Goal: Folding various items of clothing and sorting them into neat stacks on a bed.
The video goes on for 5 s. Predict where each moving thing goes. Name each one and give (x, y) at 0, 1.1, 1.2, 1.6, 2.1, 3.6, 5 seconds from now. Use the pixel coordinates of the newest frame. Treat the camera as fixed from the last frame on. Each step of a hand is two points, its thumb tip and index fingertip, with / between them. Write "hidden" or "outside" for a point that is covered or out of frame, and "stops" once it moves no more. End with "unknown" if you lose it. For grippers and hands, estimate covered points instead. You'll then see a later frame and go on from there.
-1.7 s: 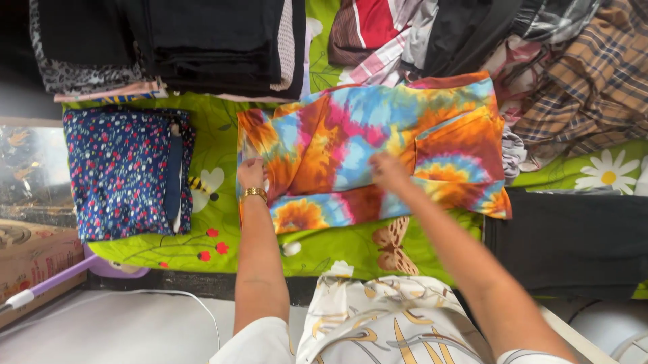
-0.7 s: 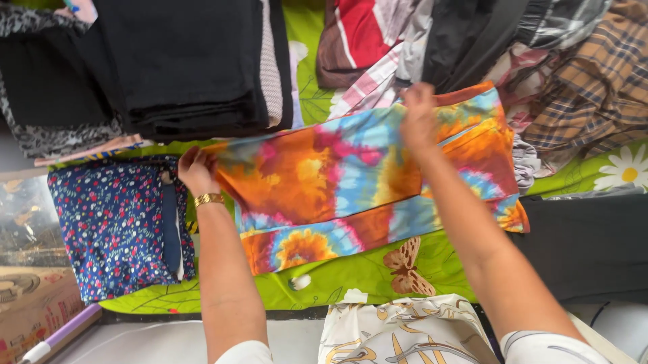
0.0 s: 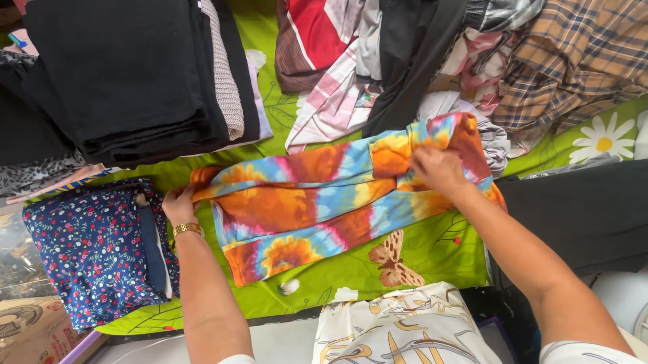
tie-dye T-shirt: (349, 197) (344, 172) (345, 170) (347, 171) (341, 171) (340, 156) (334, 166)
left hand: (191, 183)/(188, 185) (162, 163)/(151, 157) (167, 170)/(152, 162) (327, 159)/(328, 154) (395, 162)/(395, 156) (253, 220)/(253, 216) (188, 152)/(189, 158)
right hand: (411, 162)/(418, 160) (435, 17)/(432, 7) (431, 35)/(444, 17) (441, 115)/(442, 95) (462, 148)/(457, 139) (479, 144)/(490, 130) (423, 28)/(427, 21)

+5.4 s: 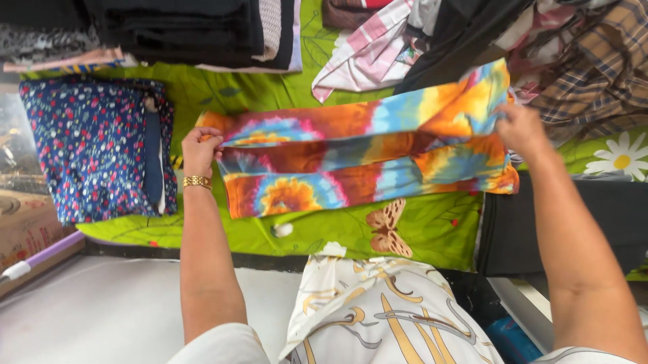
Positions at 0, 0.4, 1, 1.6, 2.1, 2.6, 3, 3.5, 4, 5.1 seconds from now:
tie-dye T-shirt: (362, 152) (364, 160) (363, 160) (358, 158) (360, 160) (363, 160) (359, 163) (390, 155) (431, 149) (414, 142)
left hand: (221, 136)/(216, 132) (237, 171)/(233, 161) (445, 163)/(448, 152) (420, 144)/(408, 120) (401, 139)/(403, 129) (360, 143)/(354, 133) (257, 163)/(250, 150) (315, 162)/(303, 145) (381, 151)/(378, 140) (371, 194)/(365, 189)
right hand: (502, 120)/(495, 110) (486, 171)/(482, 164) (497, 183)/(491, 174) (482, 135)/(490, 127) (511, 120)/(512, 124) (492, 103)/(510, 101) (497, 91)/(504, 93) (433, 120)/(430, 116) (487, 134)/(476, 124) (439, 144)/(430, 145)

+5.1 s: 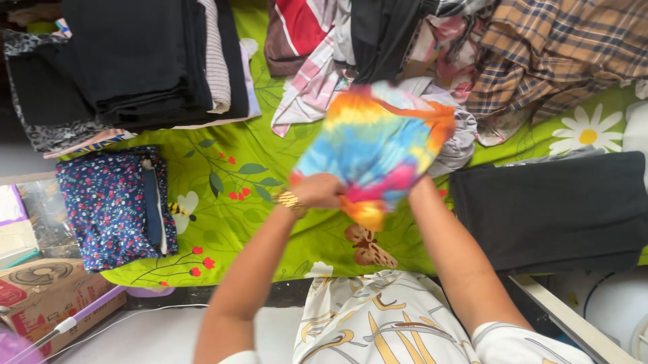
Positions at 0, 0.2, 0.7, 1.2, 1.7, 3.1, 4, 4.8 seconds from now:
tie-dye T-shirt: (375, 152) (338, 146) (314, 172) (321, 180) (314, 179) (172, 48) (151, 33) (151, 33)
lavender and gray checked garment: (456, 133) (456, 133) (456, 133) (456, 133) (456, 133) (456, 133) (456, 133) (480, 135)
left hand: (342, 204)/(338, 201) (284, 194)/(284, 195) (280, 210)/(271, 220) (275, 230)/(272, 231) (274, 219)/(265, 219) (143, 97)/(137, 88) (224, 148)/(220, 145) (321, 190)/(322, 187)
right hand: (399, 150)/(394, 152) (392, 153)/(381, 156) (378, 167)/(383, 162) (393, 188)/(400, 186) (371, 189)/(376, 183) (163, 0)/outside (292, 155)/(297, 151) (442, 122)/(438, 110)

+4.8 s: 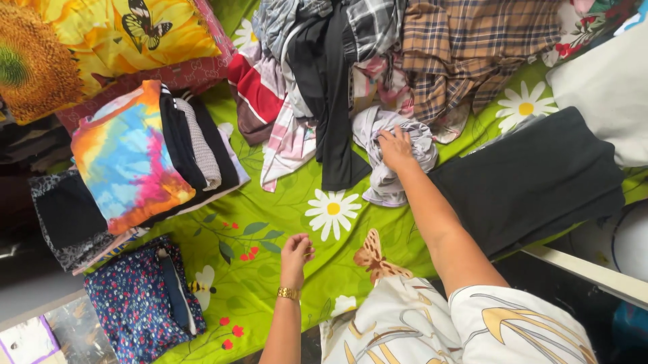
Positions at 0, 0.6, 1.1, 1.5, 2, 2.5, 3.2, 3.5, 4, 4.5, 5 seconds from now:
lavender and gray checked garment: (393, 157) (377, 198) (359, 233) (332, 223) (326, 255) (334, 258) (323, 246) (328, 227) (330, 237) (331, 267) (341, 244)
left hand: (306, 238)/(306, 236) (314, 224)/(311, 222) (320, 253)/(308, 236) (256, 226)/(258, 222) (307, 253)/(303, 229) (319, 269)/(324, 254) (318, 260)/(290, 241) (321, 263)/(323, 246) (306, 267)/(311, 250) (318, 266)/(321, 255) (322, 259)/(323, 242)
right hand: (384, 148)/(377, 140) (327, 223)/(319, 208) (340, 224)/(328, 213) (383, 193)/(373, 182) (300, 253)/(292, 237) (334, 219)/(326, 207) (312, 212)/(304, 208) (325, 201)/(318, 207) (325, 212)/(315, 207) (327, 219)/(330, 223) (355, 225)/(351, 228)

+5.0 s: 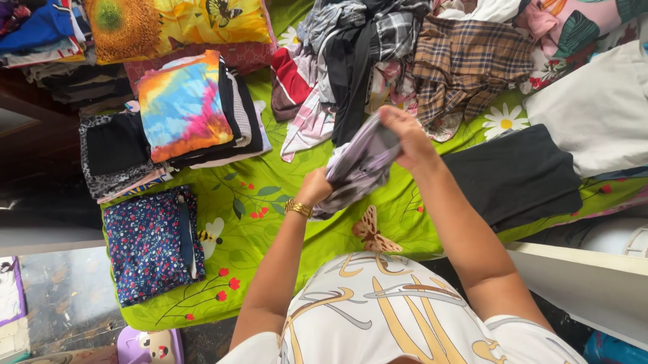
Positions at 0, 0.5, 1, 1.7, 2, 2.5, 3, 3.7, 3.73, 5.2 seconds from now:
lavender and gray checked garment: (359, 164) (341, 166) (353, 171) (342, 173) (338, 170) (351, 173) (342, 173) (336, 185) (335, 185) (358, 183)
left hand: (338, 189)/(340, 177) (321, 148)/(339, 144) (316, 153)/(332, 143) (333, 157)/(338, 148) (323, 148)/(332, 146) (363, 172)/(359, 156) (323, 157)/(324, 149) (280, 175)/(279, 166) (275, 176)/(274, 168) (342, 186)/(341, 178)
right hand: (382, 113)/(378, 120) (359, 143)/(366, 125) (378, 139)/(375, 131) (354, 168)/(352, 161) (353, 186)/(343, 180) (345, 173)/(338, 169) (358, 152)/(348, 155) (392, 152)/(385, 150) (398, 151)/(392, 147) (347, 148)/(343, 147)

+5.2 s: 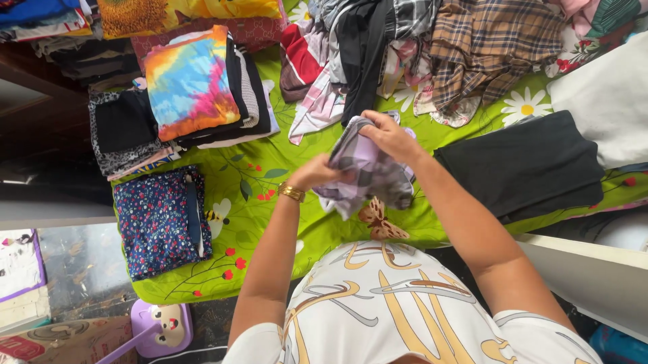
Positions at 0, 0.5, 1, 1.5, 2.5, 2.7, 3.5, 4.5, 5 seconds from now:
lavender and gray checked garment: (369, 167) (371, 159) (356, 162) (363, 159) (365, 172) (353, 172) (353, 166) (354, 170) (368, 160)
left hand: (351, 169)/(351, 161) (348, 180)/(354, 172) (322, 137)/(339, 129) (340, 157)/(350, 154) (350, 183)/(354, 178) (319, 143)/(333, 137) (318, 150)/(327, 135) (314, 139)/(331, 136) (325, 151)/(334, 148)
right hand: (358, 130)/(354, 129) (377, 142)/(367, 128) (373, 180)/(363, 172) (377, 136)/(368, 127) (371, 141)/(362, 138) (370, 180)/(357, 171) (373, 171)/(351, 157) (378, 178)/(348, 163) (388, 131)/(356, 134)

